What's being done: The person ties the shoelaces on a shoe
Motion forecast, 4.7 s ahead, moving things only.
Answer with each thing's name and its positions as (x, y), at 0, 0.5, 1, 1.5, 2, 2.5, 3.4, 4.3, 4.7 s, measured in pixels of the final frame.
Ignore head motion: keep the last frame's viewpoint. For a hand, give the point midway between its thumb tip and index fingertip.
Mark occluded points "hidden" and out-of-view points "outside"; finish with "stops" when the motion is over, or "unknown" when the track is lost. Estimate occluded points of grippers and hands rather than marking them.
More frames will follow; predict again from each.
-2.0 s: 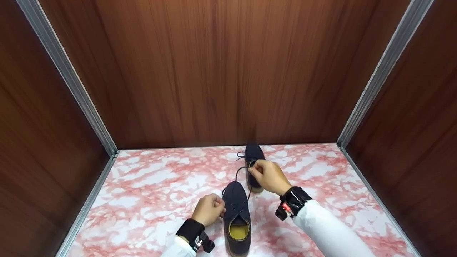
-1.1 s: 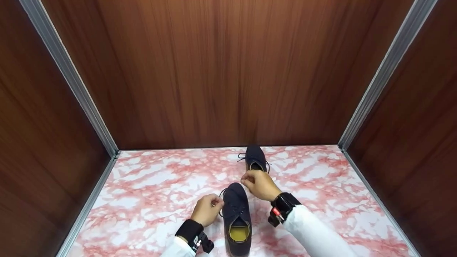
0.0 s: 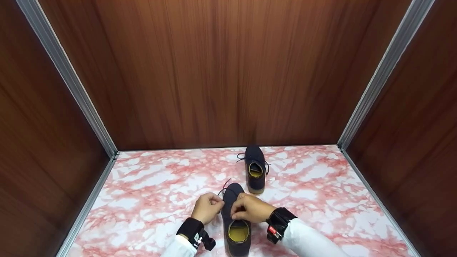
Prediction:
left hand: (227, 201) (226, 201) (217, 198) (214, 200) (213, 202) (213, 202) (212, 205) (221, 208) (217, 211)
right hand: (236, 215) (238, 214) (238, 211) (238, 212) (238, 212) (239, 208) (241, 205) (242, 199) (244, 197)

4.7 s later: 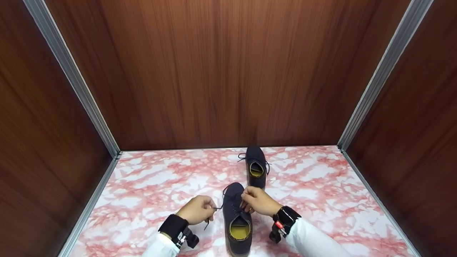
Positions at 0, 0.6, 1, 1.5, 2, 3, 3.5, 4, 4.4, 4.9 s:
left hand: (219, 209) (219, 214) (226, 217) (235, 219) (246, 224) (230, 199) (236, 195) (239, 197) (239, 198) (244, 200)

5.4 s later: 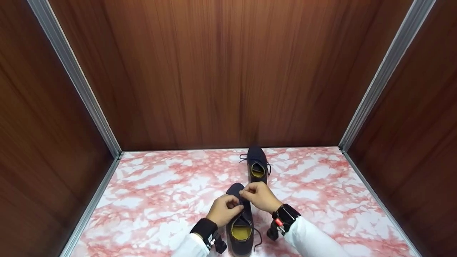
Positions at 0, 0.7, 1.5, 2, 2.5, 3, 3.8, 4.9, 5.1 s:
right hand: (245, 192) (254, 182) (252, 217) (249, 221) (255, 220) (259, 214) (252, 208) (247, 206) (249, 206)

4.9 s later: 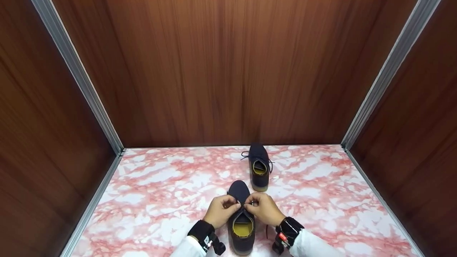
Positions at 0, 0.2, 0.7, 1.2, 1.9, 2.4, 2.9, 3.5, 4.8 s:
right hand: (249, 203) (250, 203) (250, 203) (249, 202) (249, 202) (249, 202) (250, 203) (249, 203) (253, 212)

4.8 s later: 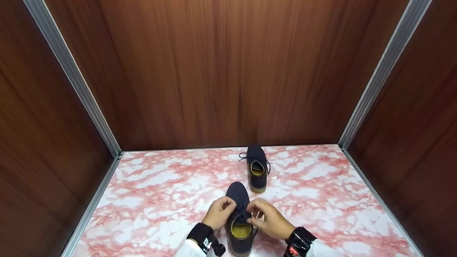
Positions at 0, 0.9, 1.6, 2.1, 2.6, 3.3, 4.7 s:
left hand: (240, 203) (238, 202) (236, 200) (234, 199) (228, 199) (233, 197) (231, 205)
right hand: (251, 214) (254, 209) (256, 206) (257, 204) (260, 201) (260, 203) (266, 201)

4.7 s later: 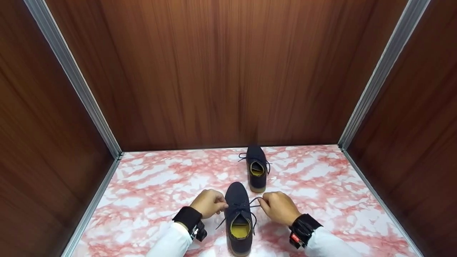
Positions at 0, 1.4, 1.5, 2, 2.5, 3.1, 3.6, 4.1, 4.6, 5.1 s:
navy lace-up shoe with yellow insole: (239, 218) (238, 218) (239, 218) (238, 218) (238, 218) (238, 218) (238, 218) (239, 218) (238, 217) (232, 193)
left hand: (230, 205) (224, 207) (224, 206) (222, 208) (222, 210) (222, 204) (224, 211) (233, 217) (237, 218) (230, 197)
right hand: (266, 201) (271, 202) (272, 202) (273, 202) (273, 203) (268, 201) (263, 206) (253, 222) (248, 225) (243, 199)

